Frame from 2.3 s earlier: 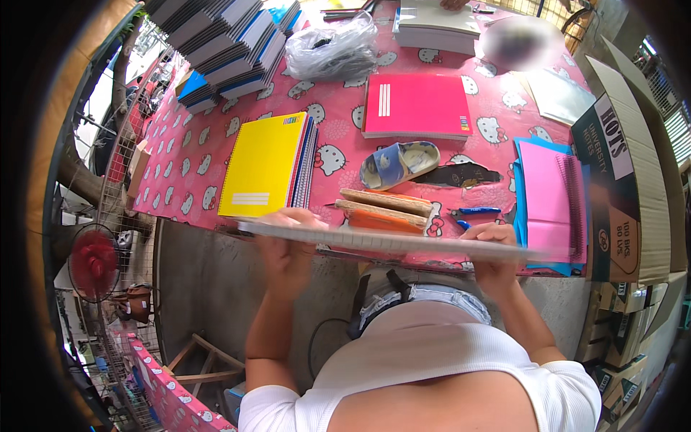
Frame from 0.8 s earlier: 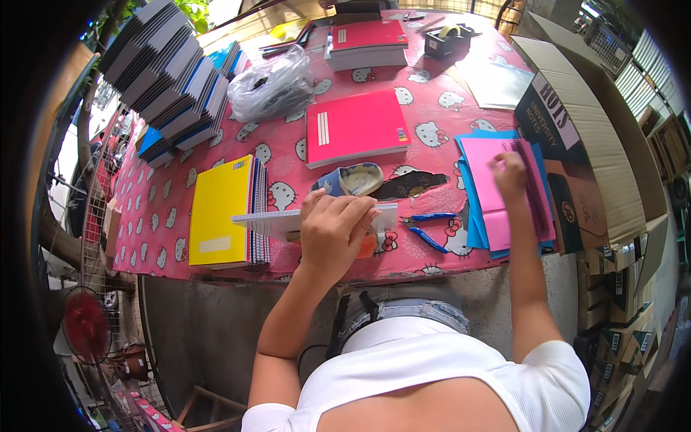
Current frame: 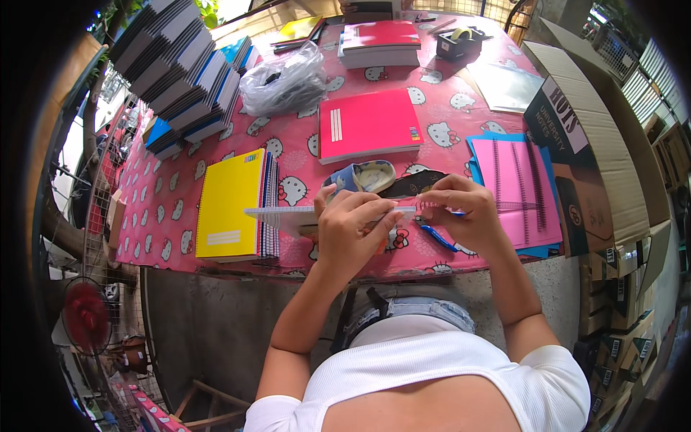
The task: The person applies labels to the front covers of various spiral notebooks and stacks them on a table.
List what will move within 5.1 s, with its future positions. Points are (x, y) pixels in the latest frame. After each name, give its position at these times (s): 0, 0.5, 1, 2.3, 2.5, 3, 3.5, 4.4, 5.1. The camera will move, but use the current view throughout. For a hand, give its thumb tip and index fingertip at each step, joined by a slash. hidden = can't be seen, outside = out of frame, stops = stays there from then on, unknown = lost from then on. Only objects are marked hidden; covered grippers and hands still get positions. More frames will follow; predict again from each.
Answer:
white notebook: (322, 219) (320, 219) (317, 218) (335, 218) (340, 216) (331, 224) (336, 214) (341, 213) (366, 203)
blue slipper: (361, 178) (361, 178) (361, 178) (437, 141) (416, 138) (373, 167) (323, 173) (356, 175) (356, 175)
black spiral coil: (480, 207) (486, 210) (468, 206) (432, 195) (424, 192) (409, 203) (384, 197) (347, 197) (374, 185)
left hand: (397, 213)/(390, 206) (394, 209)/(385, 197) (392, 211)/(386, 202) (374, 214)/(349, 183) (343, 212)/(322, 200) (327, 215)/(306, 206) (297, 213)/(272, 200) (264, 210)/(259, 197) (292, 215)/(281, 204)
right hand: (431, 208)/(425, 195) (423, 208)/(423, 193) (415, 206)/(413, 193) (416, 186)/(400, 155) (406, 181)/(386, 158) (380, 191)/(356, 164) (350, 186)/(321, 163) (407, 182)/(401, 165) (318, 273)/(307, 207)

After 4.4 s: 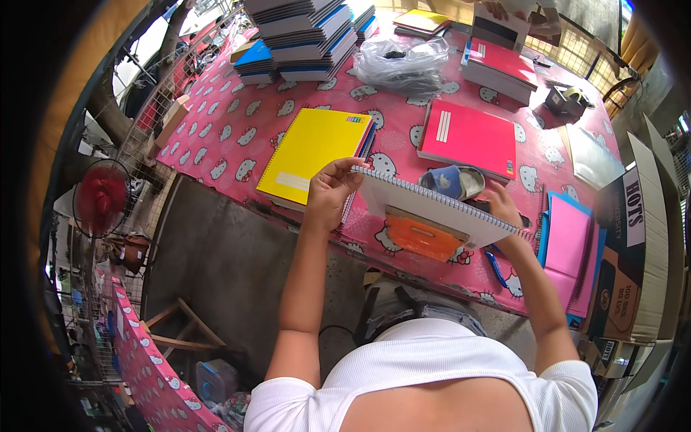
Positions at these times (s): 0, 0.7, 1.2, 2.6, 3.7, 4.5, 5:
white notebook: (434, 211) (462, 210) (468, 220) (473, 198) (312, 168) (322, 152) (322, 152)
pink notebook: (469, 137) (469, 137) (469, 137) (469, 137) (468, 141) (431, 171) (431, 215)
blue-handled pliers: (494, 262) (494, 262) hidden (475, 253) (493, 271) stops
black spiral coil: (445, 199) (473, 197) (479, 214) (483, 175) (339, 181) hidden hidden
left hand: (360, 175)/(359, 161) (387, 192)/(379, 177) (388, 194)/(385, 176) (432, 171)/(424, 159) (361, 113)/(359, 106) (390, 183)/(374, 162) (389, 218)/(371, 186)
right hand: (487, 206)/(489, 189) (403, 258)/(422, 193) (393, 216)/(412, 191) (481, 260)/(482, 244) (507, 164)/(515, 167) (483, 205)/(485, 190) (472, 229)/(473, 217)

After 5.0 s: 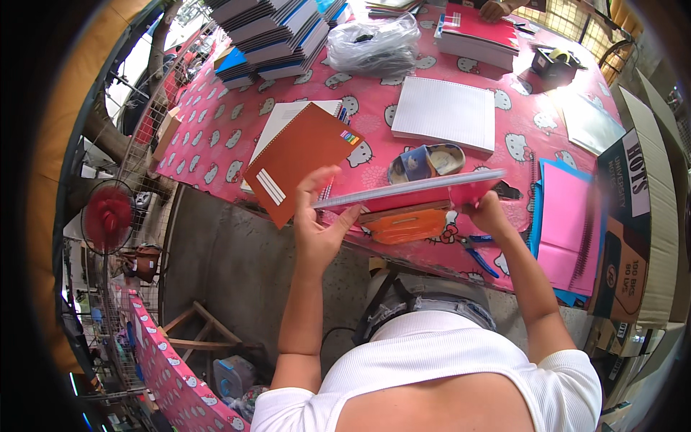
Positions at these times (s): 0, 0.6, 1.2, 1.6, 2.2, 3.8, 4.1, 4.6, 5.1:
pink notebook: (410, 195) (406, 196) (403, 202) (413, 186) (407, 208) (392, 210) (399, 214) (398, 209) (408, 207)
brown-covered notebook: (303, 162) (273, 119) (437, 113) stops
blue slipper: (426, 164) (426, 164) (426, 164) (426, 164) (426, 164) (531, 209) (492, 183) (526, 174) (436, 176)
black spiral coil: hidden hidden hidden (524, 193) (527, 237) (508, 239) (507, 231) (502, 227) (496, 220)
left hand: (350, 203)/(328, 174) (241, 132)/(219, 117) (391, 103)/(372, 81) (453, 207)/(460, 161) (457, 222)/(459, 203) (467, 232)/(457, 221) (461, 229)/(448, 189) (415, 218)/(399, 200) (408, 208)/(385, 182)
right hand: (456, 206)/(455, 193) (456, 216)/(453, 204) (460, 221)/(457, 205) (525, 165)/(529, 160) (506, 230)/(506, 213) (504, 208)/(498, 180) (499, 197)/(500, 175) (482, 202)/(472, 163) (455, 194)/(444, 161)

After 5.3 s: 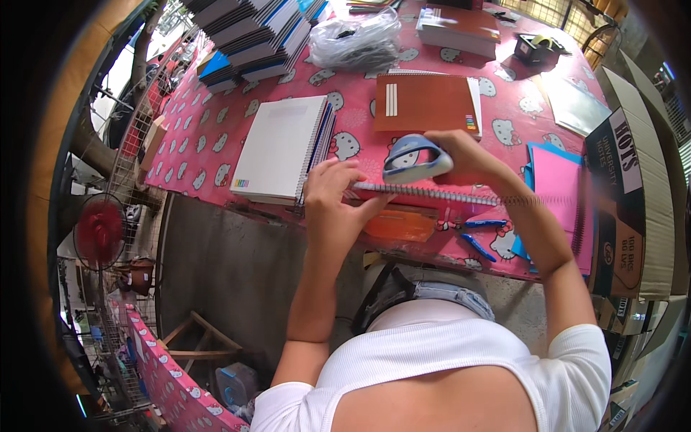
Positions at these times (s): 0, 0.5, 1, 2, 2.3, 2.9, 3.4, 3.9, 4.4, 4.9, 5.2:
pink notebook: (410, 199) (417, 198) (409, 198) (469, 175) (473, 177) (261, 104) (279, 140) stops
brown-covered notebook: (425, 104) (425, 104) (425, 104) (425, 104) (425, 104) (425, 104) (425, 104) (435, 101) (442, 103) (438, 106) (442, 89)
blue slipper: (417, 160) (388, 139) (368, 150) (420, 154) stops
blue-handled pliers: (475, 234) (475, 234) (475, 234) (494, 225) (489, 225) (469, 234) (470, 221) stops
orange wooden notebook holder: (399, 224) (399, 224) (399, 224) (399, 224) (399, 224) (399, 224) (399, 224) (402, 218) (412, 215) (409, 205) (416, 206)
black spiral coil: (480, 200) (451, 190) (422, 189) (474, 164) (474, 162) (313, 105) (313, 141) stops
left hand: (382, 192)/(361, 176) (359, 190)/(326, 169) (327, 190)/(313, 169) (451, 177)/(442, 169) (452, 176)/(455, 170) (198, 147)/(201, 156) (223, 179)/(217, 180) (412, 223)/(426, 187) (418, 219)/(437, 190) (417, 206)/(435, 180) (404, 156)/(408, 141)
right hand: (435, 181)/(421, 146) (406, 166)/(384, 135) (386, 166)/(369, 140) (480, 252)/(506, 201) (477, 251)/(498, 198) (470, 243)/(480, 220) (482, 118)/(495, 126) (477, 118)/(489, 110) (387, 127)/(382, 122) (390, 121)/(378, 118) (413, 95)/(398, 80)

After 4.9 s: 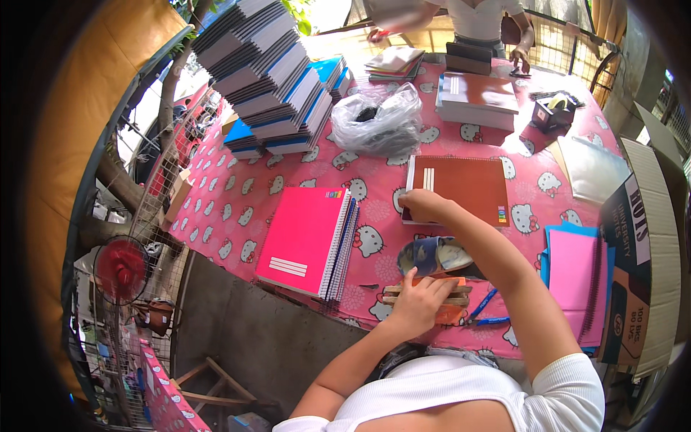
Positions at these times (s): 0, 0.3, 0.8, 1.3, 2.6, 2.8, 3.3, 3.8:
brown-covered notebook: (459, 191) (463, 182) (471, 189) (445, 182) (417, 269) (400, 286) (416, 289) (406, 293)
black spiral coil: hidden hidden hidden hidden hidden hidden (597, 289) (558, 316)
left hand: (435, 303)/(454, 279) (424, 265)/(429, 244) (417, 188)/(414, 171) (410, 182)/(406, 172) (395, 280)/(338, 249) (469, 309)/(471, 267) (489, 290)/(488, 283) (480, 297)/(479, 283)
right hand: (413, 211)/(401, 206) (435, 191)/(420, 175) (508, 211)/(521, 177) (485, 208)/(488, 188) (467, 295)/(471, 283) (468, 300)/(470, 289) (596, 254)/(600, 255) (509, 296)/(510, 280)

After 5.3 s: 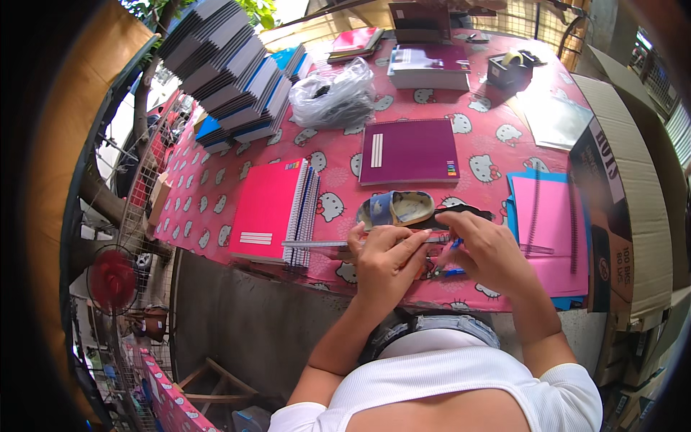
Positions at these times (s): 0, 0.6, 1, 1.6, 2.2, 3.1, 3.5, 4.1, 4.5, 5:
brown-covered notebook: (356, 248) (356, 260) (361, 249) (368, 246) (375, 246) (370, 243) (373, 241) (382, 241) (383, 237) (408, 235)
blue slipper: (395, 208) (392, 210) (500, 202) (453, 188) (393, 189) (361, 187) (359, 198) (336, 209) (396, 201) (396, 201)
blue-handled pliers: (448, 265) (448, 265) (448, 265) (448, 265) (448, 265) (448, 265) (448, 265) (448, 265) (448, 265) (447, 295)
black spiral coil: (497, 245) (485, 262) (486, 256) (480, 246) (441, 235) (394, 229) (389, 226) (387, 230) (387, 221) (409, 218)
left hand: (425, 247)/(426, 234) (425, 268)/(420, 250) (419, 252)/(405, 241) (395, 247)/(374, 232) (362, 246)/(339, 236) (317, 242)/(294, 226) (306, 244)/(295, 230) (307, 242)/(296, 226) (303, 227)/(298, 214) (357, 235)/(338, 234)
right hand: (451, 243)/(449, 229) (423, 213)/(417, 198) (455, 211)/(449, 186) (451, 223)/(432, 195) (414, 214)/(397, 193) (377, 214)/(354, 199) (391, 195)/(376, 181) (373, 210)/(356, 197) (462, 261)/(455, 236) (444, 310)/(452, 273)

